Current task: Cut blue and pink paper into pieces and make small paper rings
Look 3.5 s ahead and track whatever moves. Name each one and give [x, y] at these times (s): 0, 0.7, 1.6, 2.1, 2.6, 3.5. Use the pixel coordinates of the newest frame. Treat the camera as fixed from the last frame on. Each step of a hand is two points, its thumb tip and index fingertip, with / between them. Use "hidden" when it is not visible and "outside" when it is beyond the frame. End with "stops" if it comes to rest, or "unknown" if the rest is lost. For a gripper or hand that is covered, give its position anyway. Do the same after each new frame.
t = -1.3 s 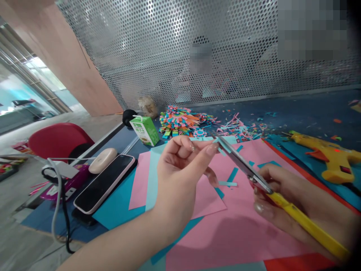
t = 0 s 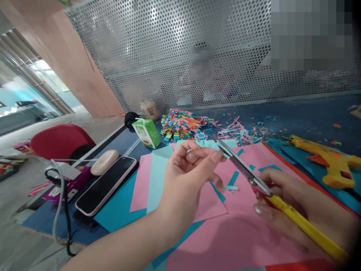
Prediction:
right hand: [243, 194]/[265, 207] [245, 197]/[259, 203] [249, 198]/[260, 207] [246, 200]/[258, 204] [247, 200]/[259, 208] [247, 199]/[256, 203]

